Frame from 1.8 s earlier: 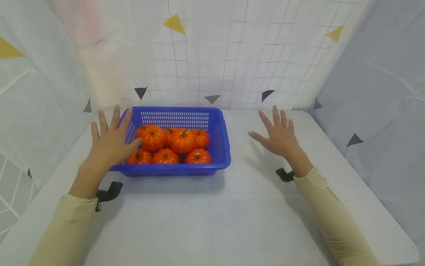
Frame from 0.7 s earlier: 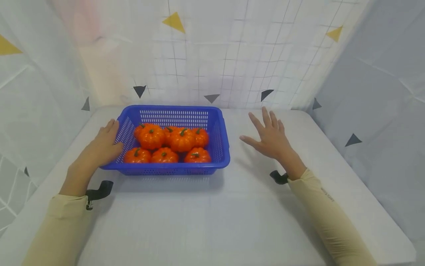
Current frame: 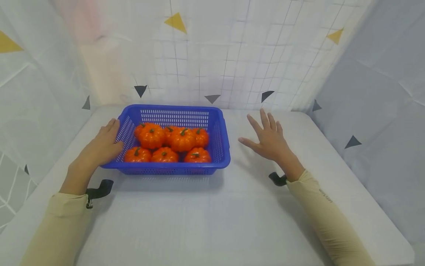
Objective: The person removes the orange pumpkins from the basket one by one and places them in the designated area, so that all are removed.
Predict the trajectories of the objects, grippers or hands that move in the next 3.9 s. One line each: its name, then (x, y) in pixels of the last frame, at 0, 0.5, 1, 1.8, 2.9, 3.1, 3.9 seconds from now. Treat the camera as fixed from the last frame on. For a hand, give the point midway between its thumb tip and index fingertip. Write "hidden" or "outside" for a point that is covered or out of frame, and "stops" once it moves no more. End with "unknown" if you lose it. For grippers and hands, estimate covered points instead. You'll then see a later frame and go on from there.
small orange pumpkin: (182, 140) (182, 140) (182, 140) (182, 140) (182, 140) (180, 141) (183, 129)

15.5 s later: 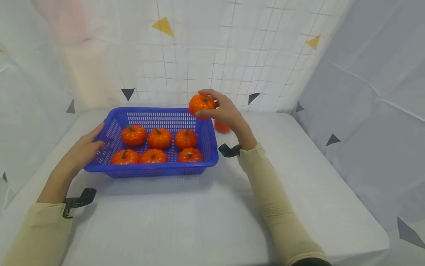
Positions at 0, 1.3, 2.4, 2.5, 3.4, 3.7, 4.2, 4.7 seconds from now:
small orange pumpkin: (202, 106) (233, 103) (244, 112) (244, 114) (242, 124) stops
right hand: (201, 103) (234, 99) (247, 108) (247, 108) (245, 120) (245, 120) (245, 120) (247, 115)

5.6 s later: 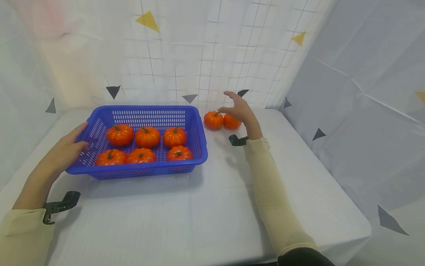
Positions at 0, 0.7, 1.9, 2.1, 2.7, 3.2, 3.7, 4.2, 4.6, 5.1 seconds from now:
small orange pumpkin: (175, 137) (175, 137) (175, 137) (175, 137) (172, 138) (172, 137) (170, 134) (168, 133) (168, 131) (168, 128)
right hand: (226, 102) (190, 110) (175, 132) (176, 135) (174, 139) (173, 137) (171, 135) (167, 133) (166, 131) (167, 128)

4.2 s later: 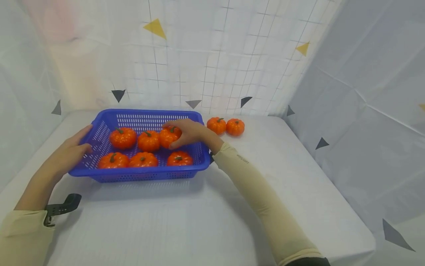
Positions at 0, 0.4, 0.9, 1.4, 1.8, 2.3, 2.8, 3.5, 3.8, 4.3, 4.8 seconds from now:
small orange pumpkin: (171, 137) (171, 135) (171, 133) (175, 133) (177, 128) (190, 122) (203, 117) (226, 109) (233, 107) (244, 107) (251, 109)
right hand: (170, 137) (169, 136) (170, 133) (174, 134) (176, 128) (188, 122) (203, 115) (226, 106) (236, 105) (247, 106) (255, 107)

